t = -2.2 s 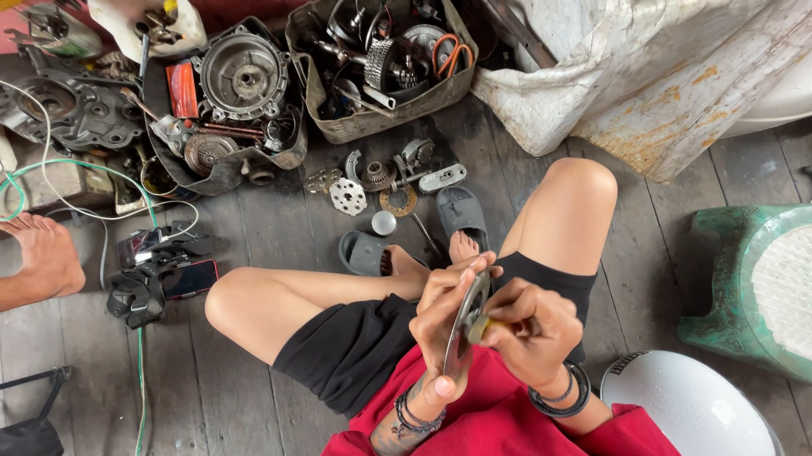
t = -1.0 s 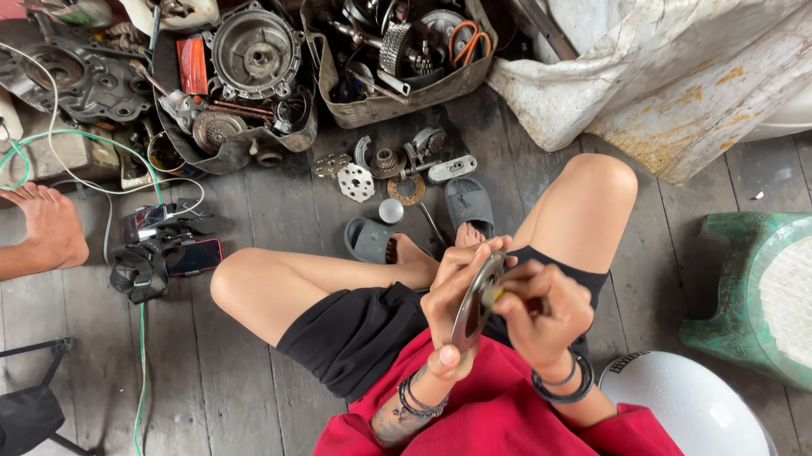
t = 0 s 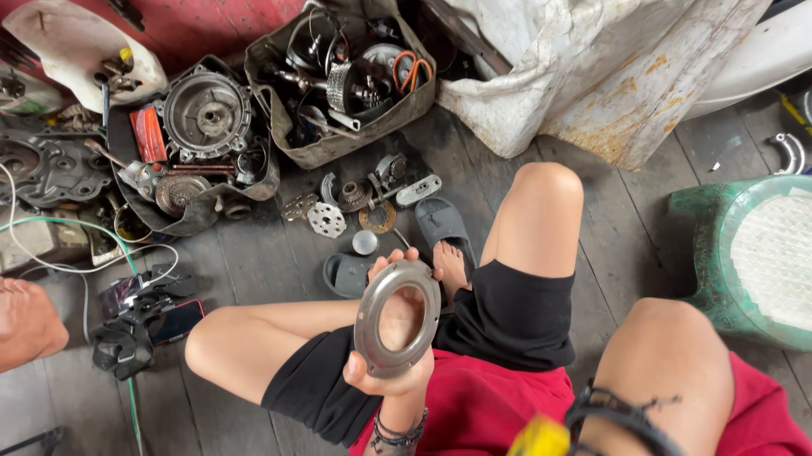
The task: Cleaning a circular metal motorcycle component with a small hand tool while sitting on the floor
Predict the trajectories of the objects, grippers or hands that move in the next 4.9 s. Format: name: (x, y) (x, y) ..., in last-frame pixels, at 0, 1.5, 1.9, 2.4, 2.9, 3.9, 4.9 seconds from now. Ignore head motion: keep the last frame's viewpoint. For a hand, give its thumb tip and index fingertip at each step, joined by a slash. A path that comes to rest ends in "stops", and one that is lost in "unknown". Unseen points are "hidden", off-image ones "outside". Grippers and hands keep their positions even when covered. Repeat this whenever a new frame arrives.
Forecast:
circular metal ring plate: (397, 318) (372, 338) (376, 338) (377, 327) (377, 330) (392, 329) (393, 334)
yellow-handled wire brush: (538, 440) (472, 339) (473, 347) (458, 351) (447, 362) (457, 349) (452, 325)
left hand: (353, 352)/(381, 262) (329, 381)/(350, 280) (357, 390)/(374, 286) (352, 363)/(373, 264) (352, 353)/(375, 262) (375, 370)/(389, 268) (349, 363)/(385, 268)
right hand: outside (463, 337)/(467, 331) (443, 339)/(442, 339) (431, 348)/(435, 356) (427, 355)/(426, 356) (435, 349)/(440, 339) (438, 320)/(441, 290)

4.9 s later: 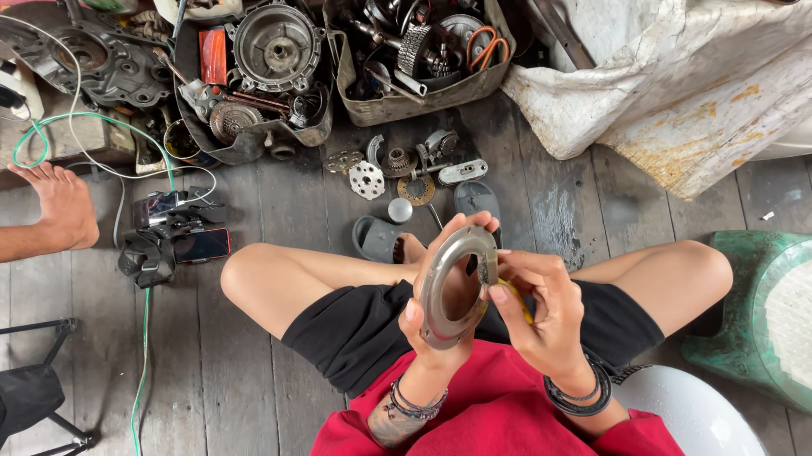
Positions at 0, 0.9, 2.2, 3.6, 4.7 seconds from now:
circular metal ring plate: (458, 286) (458, 296) (465, 301) (477, 291) (482, 296)
yellow-handled wire brush: (511, 294) (491, 311) (497, 293) (508, 289) (506, 323)
left hand: (413, 302)/(460, 223) (433, 339)/(456, 240) (443, 341)/(463, 241) (461, 325)/(483, 232) (474, 352)/(479, 246)
right hand: (497, 286)/(507, 258) (475, 301)/(481, 278) (483, 291)/(492, 272) (496, 288)/(505, 271) (494, 293)/(505, 258)

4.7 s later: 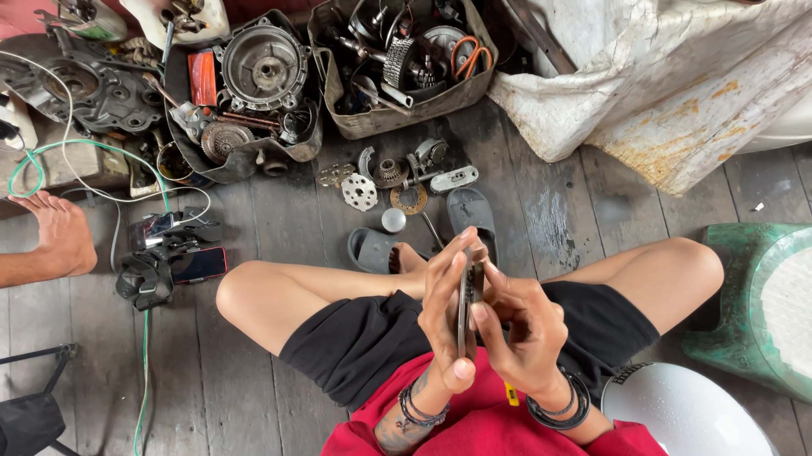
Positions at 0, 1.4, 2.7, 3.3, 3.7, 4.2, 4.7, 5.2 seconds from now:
circular metal ring plate: (466, 308) (466, 315) (464, 306) (438, 290) (439, 303) (436, 293) (441, 284) (447, 275)
yellow-handled wire brush: (495, 332) (495, 336) (499, 330) (514, 307) (538, 318) (523, 328) (513, 331) (502, 330)
left hand: (459, 364)/(462, 257) (474, 375)/(460, 276) (462, 360)/(457, 261) (391, 317)/(422, 236) (410, 345)/(438, 256) (408, 331)/(433, 244) (404, 296)/(438, 224) (403, 274)/(437, 212)
right hand: (481, 302)/(491, 266) (473, 303)/(478, 274) (476, 306)/(483, 278) (497, 303)/(500, 272) (499, 306)/(482, 298) (482, 324)/(476, 324) (475, 330)/(468, 329) (469, 328)/(459, 318)

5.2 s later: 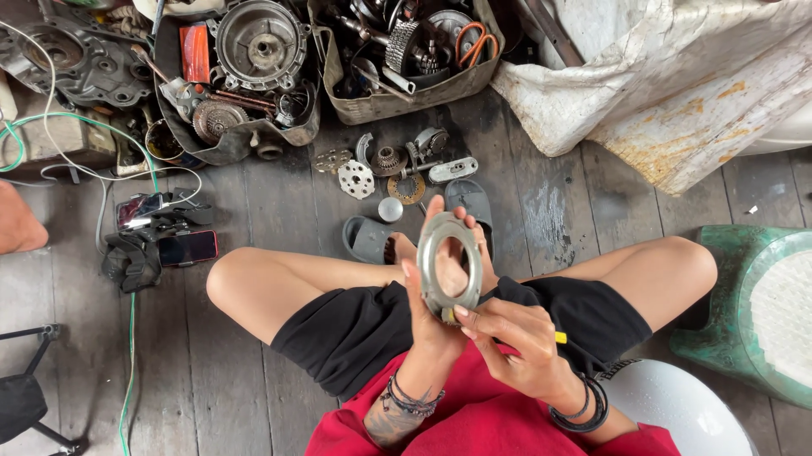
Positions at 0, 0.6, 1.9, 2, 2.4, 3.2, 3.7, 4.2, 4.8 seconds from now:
circular metal ring plate: (449, 267) (464, 275) (470, 298) (479, 304) (491, 308) (485, 299) (489, 303) (481, 308) (500, 291)
yellow-handled wire brush: (504, 326) (497, 324) (498, 324) (509, 300) (522, 305) (508, 324) (524, 295) (523, 303) (580, 267)
left hand: (404, 266)/(440, 202) (432, 296)/(453, 216) (444, 319)/(470, 234) (461, 329)/(486, 243) (466, 339)/(502, 245) (456, 321)/(494, 238) (461, 338)/(501, 243) (456, 317)/(500, 237) (479, 337)/(516, 235)
right hand: (470, 322)/(460, 312) (475, 326)/(479, 315) (479, 318)/(485, 306) (494, 300)/(501, 289) (502, 308)/(506, 296) (489, 318)/(493, 306) (506, 290)/(509, 282) (500, 301)/(503, 298) (559, 307)/(541, 279)

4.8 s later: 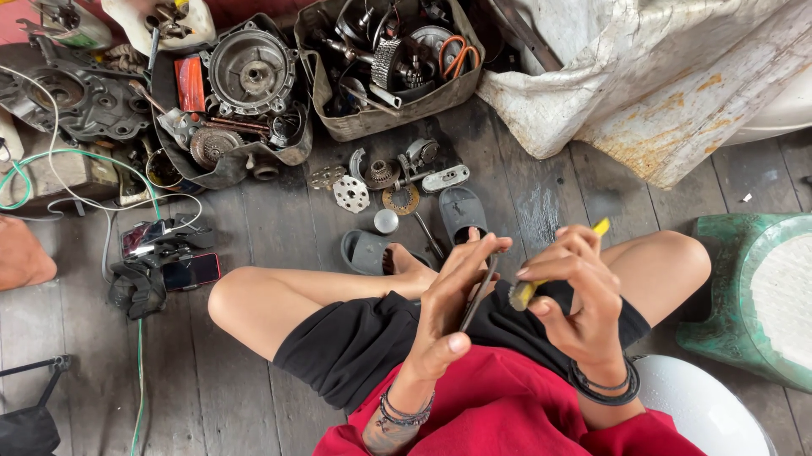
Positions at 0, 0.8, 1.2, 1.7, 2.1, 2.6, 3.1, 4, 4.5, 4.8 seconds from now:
circular metal ring plate: (478, 294) (491, 310) (491, 314) (486, 316) (482, 320) (475, 303) (459, 300) (457, 301) (454, 301) (443, 290)
yellow-handled wire brush: (556, 266) (561, 280) (571, 273) (552, 297) (558, 278) (517, 279) (494, 314) (494, 312) (491, 311) (530, 293)
left hand: (458, 338)/(493, 239) (474, 335)/(516, 262) (473, 329)/(519, 267) (467, 332)/(517, 269) (457, 337)/(508, 268) (452, 354)/(490, 243) (434, 339)/(467, 243) (445, 358)/(456, 251) (448, 357)/(459, 254) (393, 316)/(453, 234)
right hand: (537, 306)/(522, 280) (490, 357)/(531, 308) (504, 344)/(545, 307) (485, 384)/(521, 340) (490, 356)/(519, 322) (490, 323)/(500, 307) (478, 310)/(491, 287) (471, 311)/(480, 295) (473, 304)/(483, 286) (521, 281)/(526, 261)

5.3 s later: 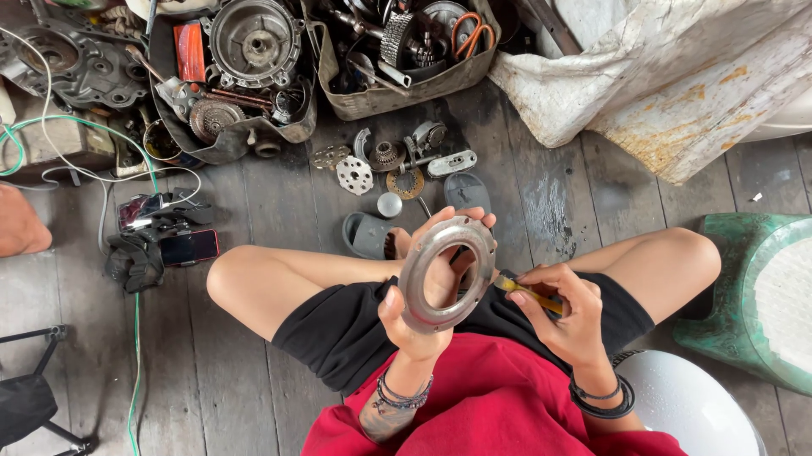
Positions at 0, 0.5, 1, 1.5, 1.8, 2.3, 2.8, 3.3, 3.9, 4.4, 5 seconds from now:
circular metal ring plate: (447, 274) (459, 288) (467, 293) (485, 312) (479, 314) (480, 319) (470, 313) (465, 305) (474, 315) (435, 309) (438, 313)
yellow-handled wire brush: (529, 293) (533, 272) (540, 250) (541, 254) (532, 258) (545, 253) (519, 264) (512, 273) (519, 281) (502, 294) (502, 283)
left hand: (390, 299)/(454, 213) (411, 335)/(474, 239) (430, 337)/(486, 256) (460, 371)/(503, 274) (469, 373)/(498, 281) (447, 379)/(496, 286) (447, 377)/(483, 282) (436, 373)/(473, 279) (441, 385)/(470, 285) (398, 373)/(423, 272) (407, 379)/(433, 275)
right hand: (516, 286)/(517, 278) (524, 275)/(521, 262) (528, 271)/(529, 248) (523, 275)/(535, 255) (515, 272)/(526, 261) (520, 272)/(541, 268) (500, 280)/(515, 288) (507, 280)/(514, 296) (505, 283)/(519, 261) (485, 292)/(493, 274) (489, 282)/(498, 261)

